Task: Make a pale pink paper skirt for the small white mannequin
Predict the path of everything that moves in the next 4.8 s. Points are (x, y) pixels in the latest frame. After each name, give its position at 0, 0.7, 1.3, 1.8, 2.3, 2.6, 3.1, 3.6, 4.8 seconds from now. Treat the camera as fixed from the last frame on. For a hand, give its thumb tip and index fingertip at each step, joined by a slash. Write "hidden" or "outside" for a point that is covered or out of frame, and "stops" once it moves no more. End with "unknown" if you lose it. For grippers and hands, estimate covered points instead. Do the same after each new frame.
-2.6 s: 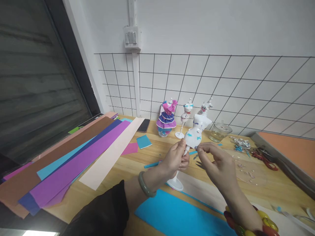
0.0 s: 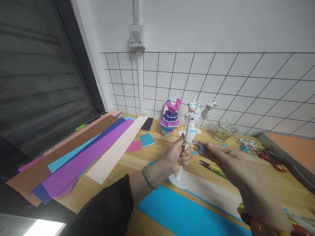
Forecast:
small white mannequin with blue waist trim: (190, 134) (195, 136) (180, 125) (184, 129) (185, 130) (189, 134) (175, 120) (177, 121) (182, 124)
crumpled tape scrap with blue paper bits: (199, 148) (194, 152) (223, 163) (224, 166) (224, 168) stops
left hand: (183, 133)/(182, 151) (190, 135)/(192, 145) (177, 127)/(173, 142) (180, 128)/(177, 147) (182, 129)/(179, 147) (181, 132)/(181, 152) (183, 130)/(176, 132) (183, 132)/(180, 130) (187, 134)/(186, 129)
right hand: (207, 142)/(197, 145) (198, 148)/(196, 147) (223, 150)/(221, 154) (229, 171)/(227, 173) unknown

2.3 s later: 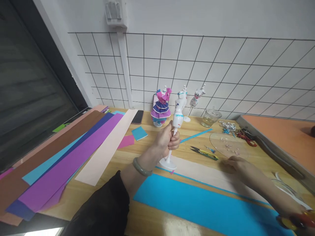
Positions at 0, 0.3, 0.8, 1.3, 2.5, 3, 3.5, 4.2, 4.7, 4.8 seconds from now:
small white mannequin with blue waist trim: (178, 120) (182, 124) (168, 111) (169, 112) (175, 115) (175, 114) (176, 115) (173, 111) stops
left hand: (174, 120)/(172, 138) (173, 122)/(175, 142) (176, 121)/(169, 124) (176, 122)/(172, 121) (180, 125)/(179, 119) (179, 125)/(179, 117) (180, 126)/(179, 118) (178, 121)/(177, 114) stops

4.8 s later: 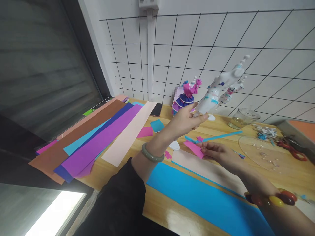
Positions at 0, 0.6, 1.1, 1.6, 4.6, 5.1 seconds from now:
small white mannequin with blue waist trim: (208, 104) (208, 105) (207, 105) (207, 104) (210, 116) (214, 115)
roll of double-sided tape: outside outside outside outside outside (265, 139)
small bright pink paper piece: (194, 149) (193, 136) (195, 139) stops
left hand: (214, 116)/(211, 109) (214, 117)/(208, 105) (214, 117)/(209, 105) (209, 116)/(206, 112) (217, 129)/(207, 128) (230, 125)/(221, 130)
right hand: (200, 149)/(194, 149) (196, 134)/(194, 133) (177, 151)/(175, 153) (195, 156)/(193, 157) outside (284, 141)/(282, 137)

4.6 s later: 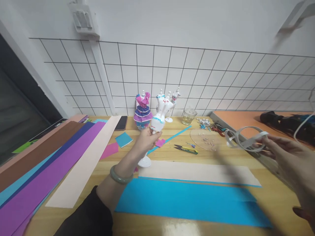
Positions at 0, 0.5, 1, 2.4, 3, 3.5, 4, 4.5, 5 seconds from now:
small white mannequin with blue waist trim: (157, 123) (156, 122) (148, 117) (146, 117) (147, 118) (146, 117) (145, 117) (145, 118) (154, 122)
roll of double-sided tape: (250, 139) (186, 134) (178, 128) (178, 128) (177, 127) (179, 127) (182, 125) (188, 121) (188, 122)
left hand: (164, 132)/(158, 134) (166, 129)/(165, 134) (159, 125)/(157, 129) (162, 130)/(156, 127) (162, 130)/(156, 128) (160, 129)/(156, 126) (159, 129)/(155, 127) (159, 130)/(155, 129) (162, 134)/(156, 132)
right hand: (263, 138)/(259, 138) (199, 131)/(201, 127) (192, 126)/(194, 123) (191, 124)/(191, 122) (191, 124)/(191, 123) (192, 124)/(193, 123) (194, 122)/(196, 121) (199, 120)/(199, 120) (197, 120)/(197, 121)

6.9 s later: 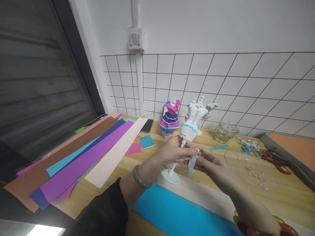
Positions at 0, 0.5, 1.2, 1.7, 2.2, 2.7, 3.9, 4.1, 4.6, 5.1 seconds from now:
small white mannequin with blue waist trim: (188, 131) (188, 130) (185, 129) (194, 133) (199, 138) (202, 139) (203, 140) (203, 140) (201, 140) (197, 138)
roll of double-sided tape: (198, 159) (201, 149) (202, 157) (208, 161) (211, 163) (209, 166) (210, 167) (211, 167) (211, 167) (208, 164)
left hand: (204, 152)/(196, 146) (203, 150)/(197, 143) (199, 145)/(192, 144) (201, 147)/(192, 147) (206, 151)/(195, 153) (209, 154)/(198, 156) (210, 153)/(198, 157) (209, 154)/(198, 157) (211, 154)/(200, 155) (199, 142)/(196, 143)
right hand: (193, 153)/(185, 146) (204, 146)/(204, 146) (211, 152)/(211, 154) (204, 155)/(209, 164) (203, 152)/(209, 161) (204, 151)/(212, 163) (203, 149)/(210, 161) (203, 149)/(212, 162) (202, 148)/(209, 162) (203, 150)/(202, 160)

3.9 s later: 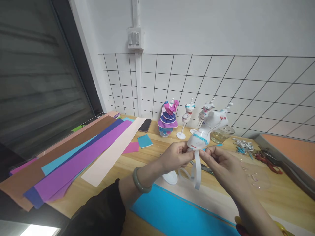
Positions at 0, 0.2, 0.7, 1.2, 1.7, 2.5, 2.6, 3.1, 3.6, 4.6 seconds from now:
small white mannequin with blue waist trim: (198, 140) (199, 140) (197, 140) (193, 138) (192, 137) (194, 140) (194, 140) (196, 142) (199, 144) (193, 139)
left hand: (205, 153)/(194, 156) (204, 154)/(193, 157) (206, 154)/(196, 154) (195, 141)/(192, 143) (192, 142)/(191, 141) (193, 140)/(184, 150) (193, 140)/(185, 151) (193, 141)/(190, 153) (196, 143)/(188, 156) (189, 138)/(181, 150)
right hand: (199, 149)/(205, 161) (199, 148)/(207, 161) (198, 148)/(204, 162) (199, 149)/(198, 160) (197, 151)/(195, 162) (198, 149)/(198, 158) (198, 149)/(198, 158) (199, 150)/(197, 157) (199, 153)/(201, 162) (201, 154)/(196, 160)

